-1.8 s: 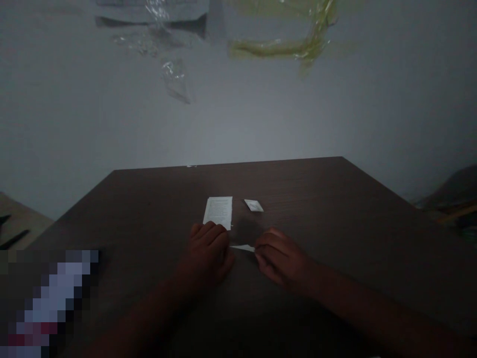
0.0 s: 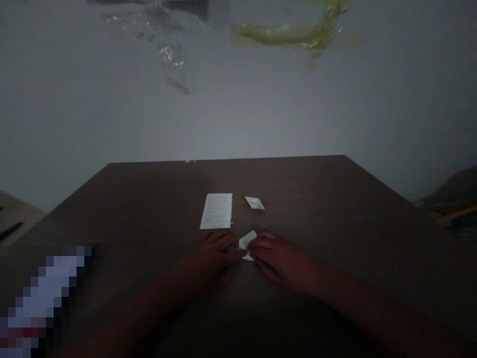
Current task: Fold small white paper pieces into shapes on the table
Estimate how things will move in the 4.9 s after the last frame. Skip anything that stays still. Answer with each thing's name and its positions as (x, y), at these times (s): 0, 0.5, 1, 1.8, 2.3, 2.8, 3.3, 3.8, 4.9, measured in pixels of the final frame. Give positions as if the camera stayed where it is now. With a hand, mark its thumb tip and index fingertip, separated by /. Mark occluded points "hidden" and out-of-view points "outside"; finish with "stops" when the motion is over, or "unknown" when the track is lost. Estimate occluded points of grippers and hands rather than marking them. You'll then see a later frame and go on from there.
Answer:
small folded white paper: (247, 246) (246, 247) (247, 245) (246, 245) (245, 246) (246, 260) (245, 254) stops
left hand: (226, 261)/(248, 255) (227, 261)/(240, 264) (233, 271)/(248, 256) (233, 269)/(238, 262) (228, 270)/(241, 265) (226, 261)/(247, 249) (230, 263)/(240, 260) (228, 259)/(240, 253) (235, 261)/(238, 261)
right hand: (258, 261)/(248, 262) (260, 261)/(244, 257) (260, 263)/(247, 262) (261, 259)/(247, 260) (256, 257)/(246, 259) (259, 257)/(246, 264) (252, 263)/(244, 253) (260, 258)/(245, 260) (254, 265)/(244, 262)

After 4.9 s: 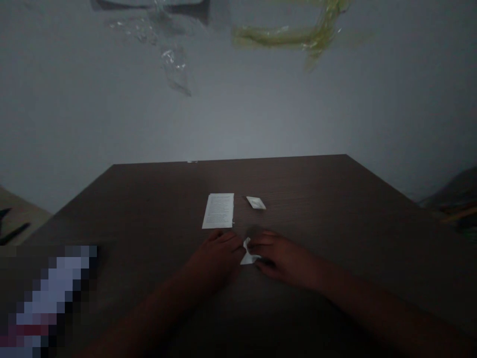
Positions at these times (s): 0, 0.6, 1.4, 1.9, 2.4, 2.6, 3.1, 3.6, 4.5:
left hand: (237, 262)/(240, 262) (243, 262)/(243, 259) (237, 257)/(240, 257) (244, 257)/(246, 256) (239, 253)/(243, 257) (239, 250)/(241, 254) (239, 249)/(241, 251) (237, 247)/(239, 249) (235, 246)/(241, 244)
right hand: (256, 265)/(246, 262) (259, 263)/(247, 264) (254, 256)/(247, 259) (252, 263)/(248, 261) (251, 254)/(250, 256) (250, 251)/(251, 253) (249, 248)/(252, 250) (249, 243)/(253, 241) (251, 261)/(240, 255)

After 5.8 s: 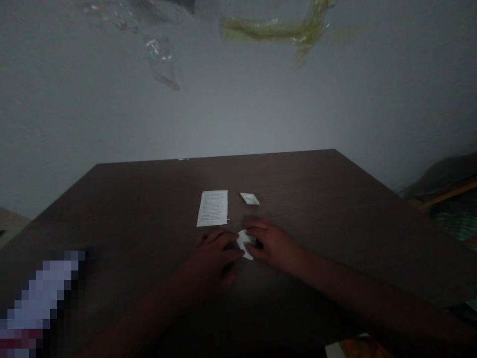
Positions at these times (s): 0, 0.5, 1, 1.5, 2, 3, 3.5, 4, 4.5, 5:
small folded white paper: (245, 245) (247, 245) (248, 249) (248, 246) (248, 249) (248, 252) (250, 248) (246, 247) (246, 247) (252, 254)
left hand: (227, 268)/(245, 257) (228, 269)/(245, 250) (230, 271)/(247, 259) (233, 273)/(246, 259) (237, 272)/(243, 265) (242, 268)/(241, 268) (241, 268)/(241, 268) (236, 267)/(243, 264) (237, 267)/(243, 263) (245, 285)/(252, 271)
right hand: (247, 247)/(239, 238) (246, 255)/(239, 240) (251, 246)/(243, 242) (252, 239)/(251, 238) (252, 240)/(246, 234) (253, 239)/(252, 236) (258, 227)/(258, 227) (252, 252)/(249, 255) (251, 254)/(248, 257) (254, 260)/(248, 249)

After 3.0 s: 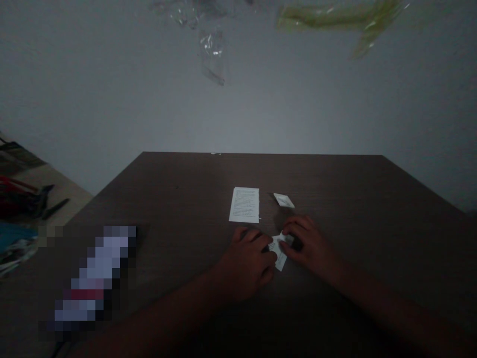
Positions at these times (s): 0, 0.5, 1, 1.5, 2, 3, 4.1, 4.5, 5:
left hand: (273, 266)/(271, 266) (272, 266)/(271, 266) (266, 263)/(273, 262) (266, 264)/(273, 261) (275, 284)/(282, 271) (274, 297)/(278, 270) stops
right hand: (284, 238)/(283, 235) (290, 228)/(290, 227) (283, 252)/(278, 254) (281, 254)/(278, 256) (284, 260)/(279, 248) (291, 241)/(293, 235) (292, 237)/(298, 233) (285, 252)/(290, 247) (294, 233)/(296, 229)

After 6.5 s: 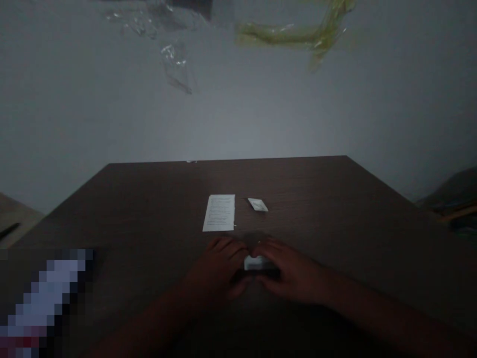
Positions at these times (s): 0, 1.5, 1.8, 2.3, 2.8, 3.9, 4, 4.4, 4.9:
small folded white paper: (253, 263) (251, 254) (250, 255) (251, 254) (247, 249) stops
left hand: (245, 276)/(253, 259) (239, 263)/(240, 269) (236, 268)/(237, 274) (240, 264)/(240, 271) (237, 256)/(240, 263) (228, 251)/(245, 249) (228, 252)/(246, 245) (228, 257)/(250, 252) (227, 256)/(250, 251)
right hand: (260, 279)/(248, 265) (259, 254)/(257, 258) (257, 257)/(260, 259) (255, 256)/(257, 257) (254, 272)/(246, 265) (252, 287)/(241, 257) (252, 288)/(241, 258) (252, 293)/(240, 259) (251, 297)/(239, 258)

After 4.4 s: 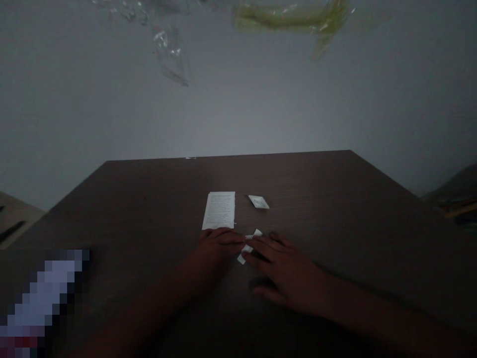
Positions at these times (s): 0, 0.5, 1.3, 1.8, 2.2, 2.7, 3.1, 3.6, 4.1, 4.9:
left hand: (228, 255)/(251, 249) (227, 254)/(251, 248) (224, 262)/(249, 255) (229, 272)/(251, 263) (227, 273)/(250, 263) (223, 272)/(251, 263) (223, 275)/(253, 263) (222, 276)/(252, 266) (234, 266)/(240, 265) (229, 254)/(247, 246)
right hand: (253, 291)/(240, 257) (252, 296)/(239, 256) (257, 293)/(243, 251) (259, 285)/(246, 254) (261, 274)/(249, 250) (265, 250)/(259, 233) (263, 253)/(255, 230) (262, 259)/(252, 244) (257, 260)/(255, 252) (254, 257)/(251, 252)

